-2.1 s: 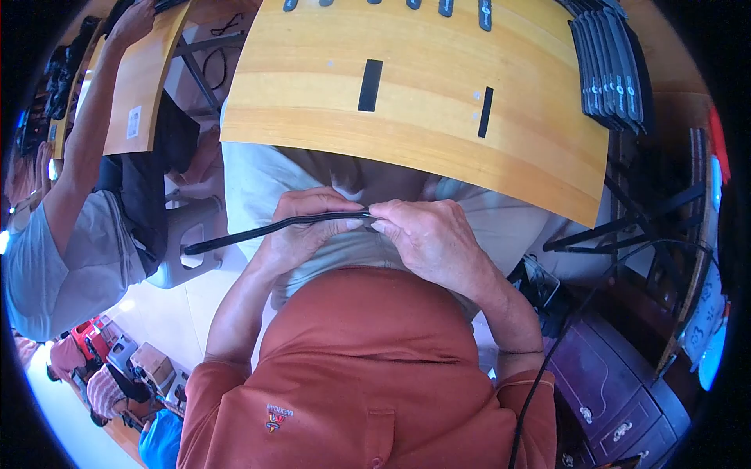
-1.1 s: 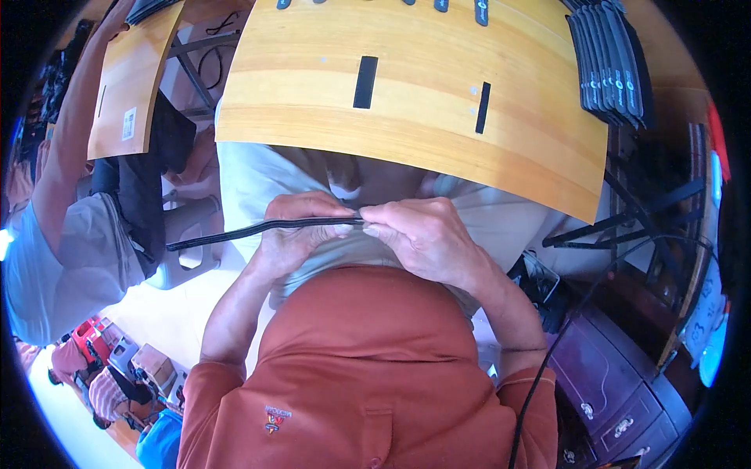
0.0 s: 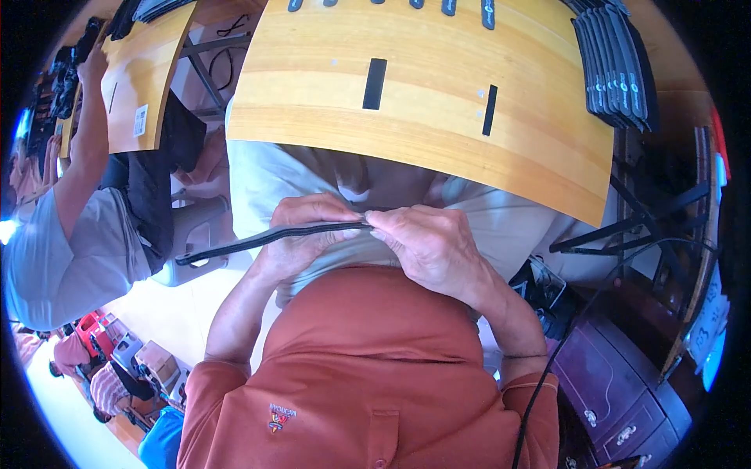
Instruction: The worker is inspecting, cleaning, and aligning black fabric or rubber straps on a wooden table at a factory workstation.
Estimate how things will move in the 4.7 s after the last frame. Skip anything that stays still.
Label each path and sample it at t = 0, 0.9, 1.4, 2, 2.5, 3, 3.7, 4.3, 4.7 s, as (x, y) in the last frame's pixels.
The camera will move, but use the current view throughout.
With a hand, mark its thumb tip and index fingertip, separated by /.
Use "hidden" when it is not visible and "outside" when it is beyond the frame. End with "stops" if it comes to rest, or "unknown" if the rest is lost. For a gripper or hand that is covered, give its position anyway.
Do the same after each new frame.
gray hook-and-loop strap stack: (279, 233) (291, 253) (293, 254) (304, 264) (281, 221) (298, 177) (314, 205) (309, 191) (306, 187)
left hand: (353, 237)/(359, 218) (356, 239)/(360, 226) (372, 245)/(366, 230) (366, 244)/(368, 229) (366, 235)/(372, 227) (370, 212)/(369, 199) (363, 259)/(371, 238) (356, 250)/(364, 233) (359, 251)/(365, 241)
right hand: (383, 234)/(377, 218) (400, 239)/(396, 233) (386, 238)/(388, 234) (396, 244)/(394, 240) (372, 241)/(377, 236) (386, 222)/(385, 206) (401, 247)/(401, 248) (380, 247)/(381, 242) (385, 234)/(383, 229)

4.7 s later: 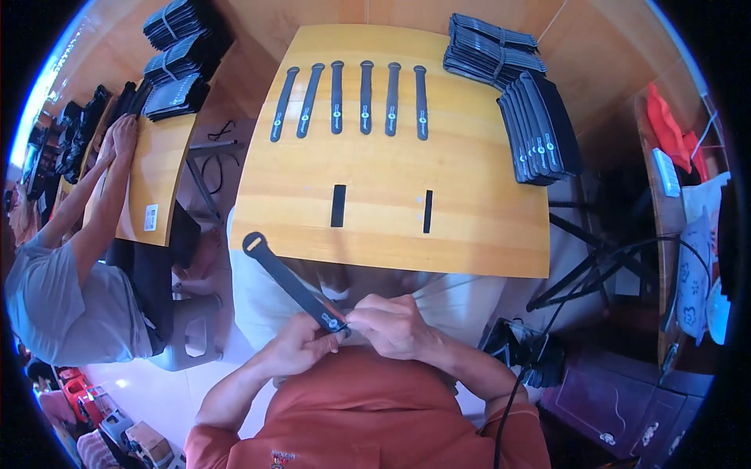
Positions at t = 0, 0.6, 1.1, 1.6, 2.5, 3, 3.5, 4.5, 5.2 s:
gray hook-and-loop strap stack: (293, 288) (312, 271) (345, 280) (342, 287) (306, 300) (304, 291) (311, 282) (284, 261) (266, 283)
gray strap with logo: hidden hidden hidden (350, 325) (494, 115) (452, 129) (448, 111) stops
thin pink pick tool: hidden hidden hidden hidden (562, 130) hidden hidden hidden (359, 310)
left hand: (339, 336)/(343, 328) (334, 338)/(339, 328) (329, 335)/(340, 332) (337, 349)/(344, 345) (291, 347)/(314, 349) (291, 334)/(319, 338) (297, 326)/(328, 331) (314, 310)/(338, 300) (331, 306)/(329, 292)
right hand: (356, 320)/(353, 317) (336, 344)/(337, 334) (334, 346)/(335, 338) (360, 302)/(360, 295) (541, 105)/(543, 99) (459, 167)/(458, 159) (462, 154)/(459, 147) (448, 206)/(449, 185) (344, 316)/(347, 301)

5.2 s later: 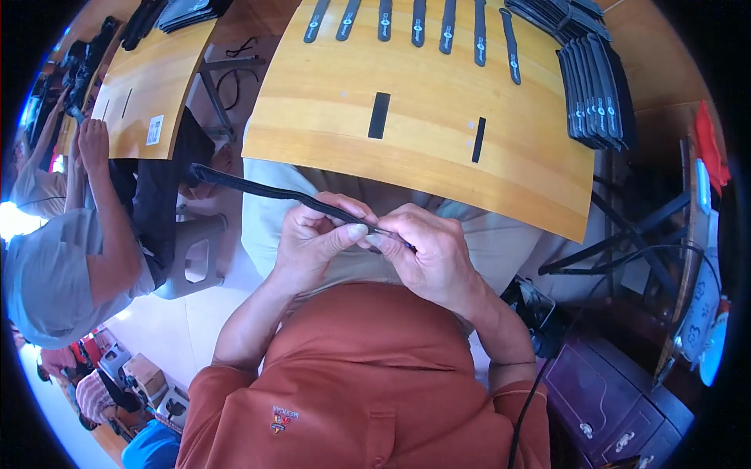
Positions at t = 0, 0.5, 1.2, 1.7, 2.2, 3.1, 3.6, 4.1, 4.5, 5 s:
gray hook-and-loop strap stack: (285, 195) (278, 205) (280, 227) (308, 300) (288, 275) (294, 203) (304, 196) (288, 204) (345, 180) (338, 180)
left hand: (361, 229)/(360, 212) (355, 234)/(356, 217) (358, 235)/(353, 222) (360, 241)/(359, 237) (357, 247)/(351, 242) (364, 239)/(361, 209) (349, 243)/(355, 225) (366, 245)/(356, 233) (361, 267)/(355, 258) (355, 277)/(347, 278)
right hand: (374, 243)/(381, 226) (382, 244)/(380, 219) (387, 247)/(389, 234) (390, 245)/(394, 240) (377, 250)/(372, 242) (383, 240)/(375, 222) (393, 241)/(386, 228) (383, 249)/(376, 230) (379, 269)/(369, 258) (362, 280)/(368, 258)

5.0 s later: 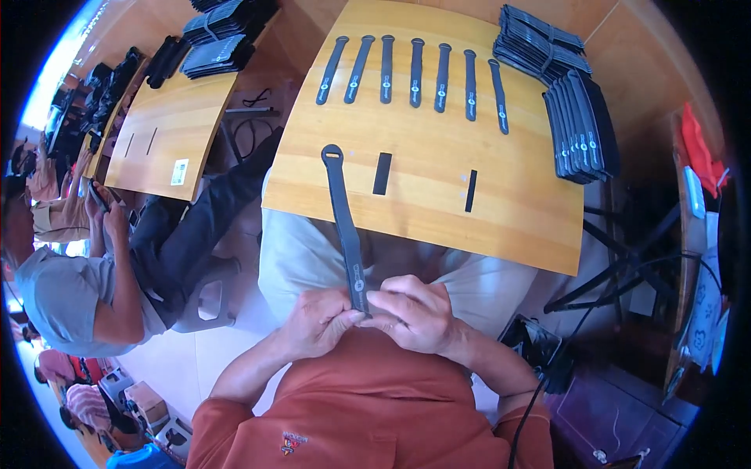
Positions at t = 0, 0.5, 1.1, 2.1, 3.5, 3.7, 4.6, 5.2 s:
gray hook-and-loop strap stack: (346, 231) (355, 250) (310, 277) (338, 247) (289, 268) (297, 249) (295, 286) (332, 346)
gray strap with logo: hidden (398, 293) (593, 134) (531, 147) (530, 140) stops
thin pink pick tool: hidden (484, 263) (652, 189) hidden (419, 291) (416, 288) (399, 279) (397, 284)
left hand: (360, 316)/(353, 318) (354, 343)/(342, 339) (301, 353)/(293, 353) (332, 333)/(327, 329) (372, 284)/(363, 267) (370, 279)/(360, 265) (372, 279)/(363, 271) (377, 287)/(373, 285)
right hand: (367, 319)/(371, 299) (448, 254)/(440, 248) (660, 142)/(656, 139) (536, 196)/(535, 187) (412, 292)/(409, 278) (408, 288)/(406, 275) (411, 288)/(409, 278) (406, 293)/(402, 284)

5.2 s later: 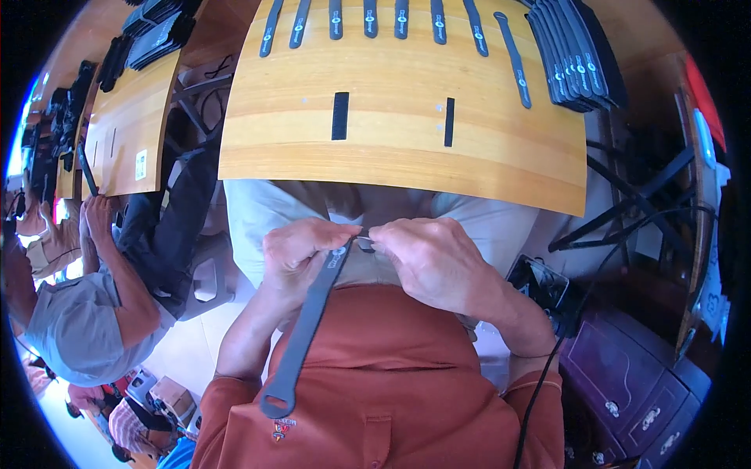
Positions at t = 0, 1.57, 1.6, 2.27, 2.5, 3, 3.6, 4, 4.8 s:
gray hook-and-loop strap stack: (309, 320) (261, 229) (260, 229) (283, 196) (283, 188) (304, 152) (320, 186) (294, 187) (297, 201)
left hand: (350, 246)/(345, 245) (335, 228)/(323, 220) (335, 227)/(323, 218) (356, 229)/(342, 199) (351, 234)/(345, 221) (344, 230)/(340, 226) (352, 261)/(350, 252) (331, 270)/(331, 258) (297, 273)/(302, 262)
right hand: (385, 249)/(379, 239) (363, 242)/(362, 225) (363, 240)/(362, 223) (373, 233)/(364, 216) (370, 234)/(361, 215) (365, 236)/(355, 217) (357, 258)/(355, 235) (341, 267)/(344, 252) (361, 289)/(356, 275)

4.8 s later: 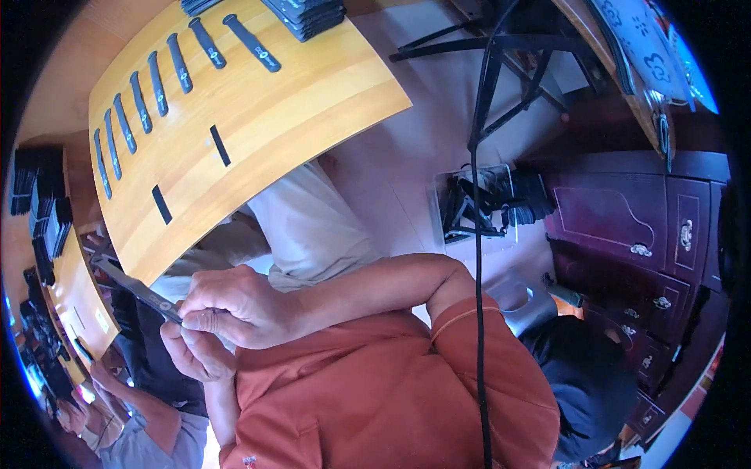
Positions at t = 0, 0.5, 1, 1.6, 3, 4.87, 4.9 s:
gray hook-and-loop strap stack: (138, 290) (135, 293) (202, 322) (138, 380) (199, 327) (140, 244) (141, 244)
gray strap with logo: hidden hidden (223, 221) outside (232, 347) (230, 291) (228, 292)
thin pink pick tool: hidden hidden (246, 163) (389, 71) (273, 89) (235, 85) (235, 85)
left hand: (184, 332)/(190, 321) (175, 343)/(182, 333) (193, 385)/(202, 384) (153, 417)/(166, 416) (206, 362)/(214, 359) (158, 288)/(172, 293) (158, 288)/(172, 294)
right hand: (191, 323)/(188, 314) (189, 335)/(189, 329) (258, 142)/(257, 157) outside/(422, 9) (322, 91)/(313, 74) (253, 294)/(243, 279) (252, 293)/(242, 278)

